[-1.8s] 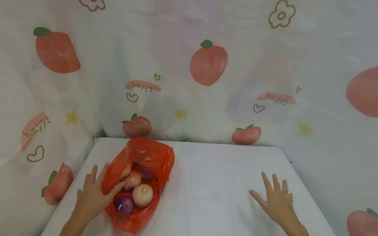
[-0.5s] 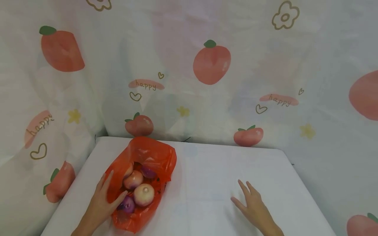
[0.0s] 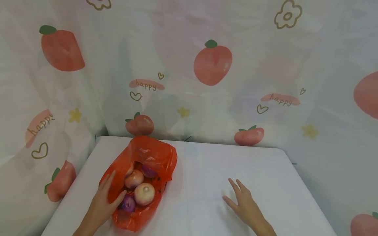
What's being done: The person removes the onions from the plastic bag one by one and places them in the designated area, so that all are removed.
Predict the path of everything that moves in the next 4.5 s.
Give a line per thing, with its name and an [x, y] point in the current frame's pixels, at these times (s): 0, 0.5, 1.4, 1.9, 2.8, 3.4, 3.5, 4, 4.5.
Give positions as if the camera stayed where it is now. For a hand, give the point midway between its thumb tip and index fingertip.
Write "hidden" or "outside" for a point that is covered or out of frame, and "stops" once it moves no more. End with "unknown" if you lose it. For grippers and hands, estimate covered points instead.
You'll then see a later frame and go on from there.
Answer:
left hand: [128, 180] [128, 181] [126, 185] [126, 186] [127, 187] [128, 188] stops
right hand: [233, 186] [224, 186] [214, 186] [208, 185] [198, 186] [190, 188] [188, 188] [182, 188] [179, 188]

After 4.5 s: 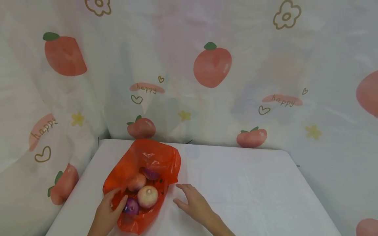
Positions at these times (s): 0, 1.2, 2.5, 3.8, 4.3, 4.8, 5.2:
white and purple onion: [148, 197] [148, 197] [147, 197] [150, 192] [152, 195] [165, 209] [173, 214]
right hand: [181, 191] [165, 191] [154, 195] [156, 190] [158, 192] [169, 206] [179, 210]

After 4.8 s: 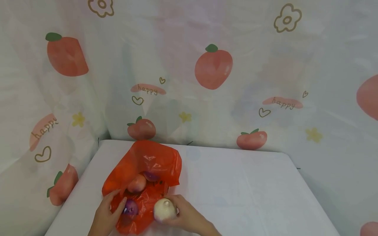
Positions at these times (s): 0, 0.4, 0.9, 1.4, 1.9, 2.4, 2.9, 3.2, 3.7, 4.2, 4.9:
white and purple onion: [165, 211] [173, 215] [184, 210] [194, 198] [196, 194] [197, 190] stops
right hand: [169, 208] [179, 212] [191, 208] [200, 197] [203, 193] [204, 188] [203, 188] [203, 188] [203, 187] [200, 177] [188, 182]

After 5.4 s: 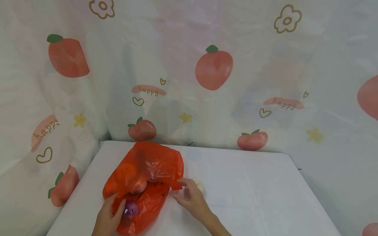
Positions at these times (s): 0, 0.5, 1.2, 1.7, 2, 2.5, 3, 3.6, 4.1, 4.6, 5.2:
white and purple onion: [131, 209] [131, 209] [131, 209] [131, 209] [132, 212] [130, 212] [130, 213] [131, 212] [136, 208] [143, 205] [148, 202]
right hand: [181, 187] [172, 192] [150, 203] [140, 211] [140, 214] [138, 214] [134, 210] [139, 211] [138, 206] [146, 204] [151, 201]

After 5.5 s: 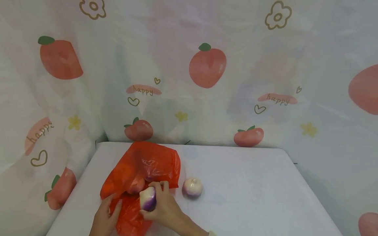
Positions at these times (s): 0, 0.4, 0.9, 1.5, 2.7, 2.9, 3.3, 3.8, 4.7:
white and purple onion: [149, 199] [158, 194] [167, 190] [179, 186] [211, 181] [213, 181] [214, 182] [214, 186] [214, 188]
left hand: [127, 196] [128, 196] [128, 196] [128, 196] [129, 195] [129, 196] [129, 196] [127, 197] [122, 203]
right hand: [151, 199] [160, 193] [171, 188] [184, 184] [218, 178] [220, 179] [221, 180] stops

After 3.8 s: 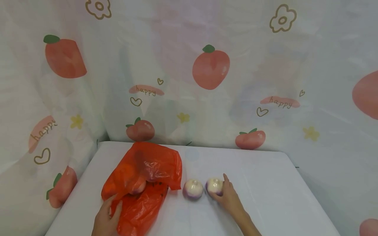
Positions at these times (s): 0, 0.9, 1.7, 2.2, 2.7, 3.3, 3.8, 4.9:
left hand: [128, 197] [123, 203] [126, 206] [125, 208] stops
right hand: [223, 184] [222, 184] [194, 176] [168, 192] [156, 195] [151, 192] [147, 189] [145, 194]

